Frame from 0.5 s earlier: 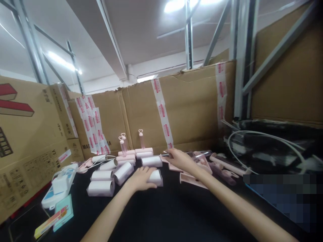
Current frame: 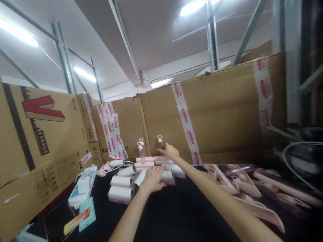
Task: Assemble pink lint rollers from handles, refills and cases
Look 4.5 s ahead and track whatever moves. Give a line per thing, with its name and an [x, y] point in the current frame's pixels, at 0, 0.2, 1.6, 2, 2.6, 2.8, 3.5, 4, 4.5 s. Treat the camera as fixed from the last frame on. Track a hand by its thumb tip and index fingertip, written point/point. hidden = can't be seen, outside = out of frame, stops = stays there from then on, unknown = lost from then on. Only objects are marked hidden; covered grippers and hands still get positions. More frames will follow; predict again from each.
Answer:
white refill roll: hidden hidden [138, 222] [142, 222] [185, 207] [191, 210] [195, 210] [199, 169] [169, 190]
translucent purple case: hidden hidden [140, 224] [154, 219] [186, 210] [192, 216] [193, 216] [189, 205] [193, 214]
pink roller holder frame: [162, 159] [161, 149] [150, 219] [163, 215] [195, 205] [199, 210] [203, 199] [213, 165] [182, 188]
pink heart-loop handle: [160, 144] [164, 137] hidden [155, 190] [181, 167] [201, 184] hidden hidden hidden
left hand: [168, 186]/[167, 166] [164, 165]/[151, 149] outside [151, 196]/[149, 206] [188, 177]/[186, 178] [205, 203]/[190, 183] [199, 232]/[188, 183] [193, 219]/[179, 190] [181, 184]/[173, 174]

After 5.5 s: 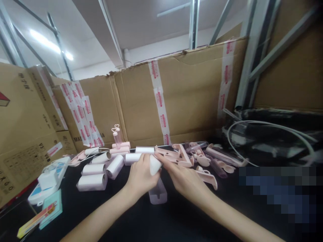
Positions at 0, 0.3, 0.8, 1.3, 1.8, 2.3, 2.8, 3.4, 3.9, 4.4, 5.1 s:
white refill roll: [153, 165] [172, 143] [173, 137] [153, 163] [152, 170] [152, 172] [153, 175] [154, 153] [147, 147] [157, 185] [133, 171]
translucent purple case: [157, 192] [157, 192] [157, 192] [157, 192] [157, 192] [157, 192] [157, 192] [157, 192] [157, 192] [157, 192] [134, 178]
pink roller holder frame: [158, 160] [179, 148] [187, 145] [170, 147] [170, 147] [170, 147] [170, 147] [170, 147] [170, 147] hidden hidden
thin metal pry tool: [157, 155] [174, 148] [195, 140] [163, 157] [161, 164] [161, 164] [161, 165] [172, 142] [151, 167] [173, 153] hidden
left hand: [158, 167]/[154, 159] [176, 147]/[170, 141] [184, 141]/[171, 134] [156, 168]/[155, 158] [152, 172]/[153, 162] [151, 175]/[153, 164] [152, 174]/[155, 168] [163, 159]/[157, 150] [151, 138]/[146, 136] [155, 196]/[163, 181] [128, 177]/[132, 167]
right hand: [169, 167]/[157, 152] [183, 147]/[177, 135] [193, 143]/[192, 136] [161, 163]/[156, 157] [160, 172]/[156, 167] [159, 172]/[157, 169] [161, 177]/[160, 171] [177, 132]/[171, 130] [151, 171]/[147, 162] [171, 141]/[167, 147] [115, 139]/[118, 135]

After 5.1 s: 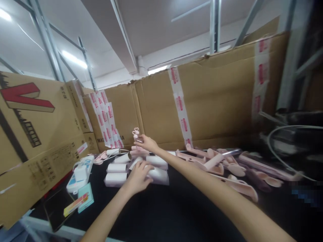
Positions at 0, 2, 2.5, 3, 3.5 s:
white refill roll: [157, 174] [153, 168] stops
white refill roll: hidden hidden [154, 222] [188, 195] [203, 209]
translucent purple case: [159, 181] [153, 174] stops
pink roller holder frame: hidden hidden [162, 218] [189, 187] [201, 200]
pink heart-loop handle: [137, 141] hidden [162, 178] [185, 171] [213, 194]
right hand: [137, 142]/[139, 139] [213, 191]/[212, 197] [229, 146]/[216, 147] [218, 149]/[228, 150] [199, 175]/[186, 177]

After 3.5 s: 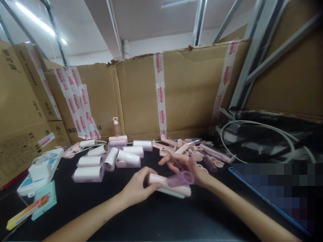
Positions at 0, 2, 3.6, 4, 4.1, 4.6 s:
white refill roll: [170, 192] [117, 197] [148, 165] [150, 148] [149, 149] [116, 140]
pink roller holder frame: [170, 184] [129, 196] [157, 165] [168, 144] [168, 144] hidden
pink heart-loop handle: [181, 179] [208, 152] hidden hidden hidden hidden
thin metal pry tool: hidden hidden [155, 148] [181, 136] [179, 137] [127, 141]
left hand: [159, 185]/[156, 177] [130, 185]/[128, 180] [157, 156]/[146, 151] [161, 140]/[147, 137] [161, 143]/[148, 138] [121, 141]/[114, 136]
right hand: [171, 163]/[159, 165] [204, 156]/[207, 154] [161, 156]/[154, 145] [184, 141]/[181, 136] [181, 141]/[179, 137] [129, 142]/[125, 141]

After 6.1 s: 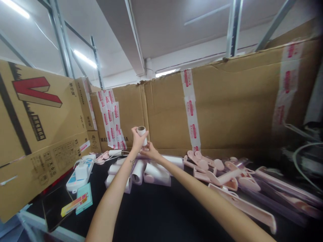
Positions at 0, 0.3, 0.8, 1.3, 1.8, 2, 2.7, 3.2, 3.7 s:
white refill roll: [142, 136] [140, 139] [137, 133] [145, 155] [144, 156] [149, 157] [161, 139] [151, 155] [147, 155]
left hand: [147, 131]/[138, 127] [145, 136]/[135, 131] [139, 127]/[132, 124] [143, 148]/[142, 146] [134, 158]/[132, 157] [134, 159]/[132, 158] [138, 154]/[137, 153] [145, 144]/[144, 142] [148, 143]/[146, 141]

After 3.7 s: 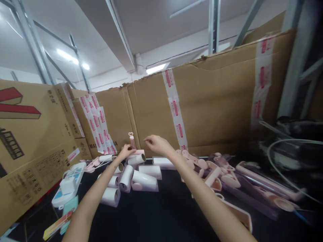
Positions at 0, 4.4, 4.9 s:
left hand: [135, 147]/[134, 144] [177, 226]/[187, 208] unknown
right hand: [148, 142]/[145, 142] outside unknown

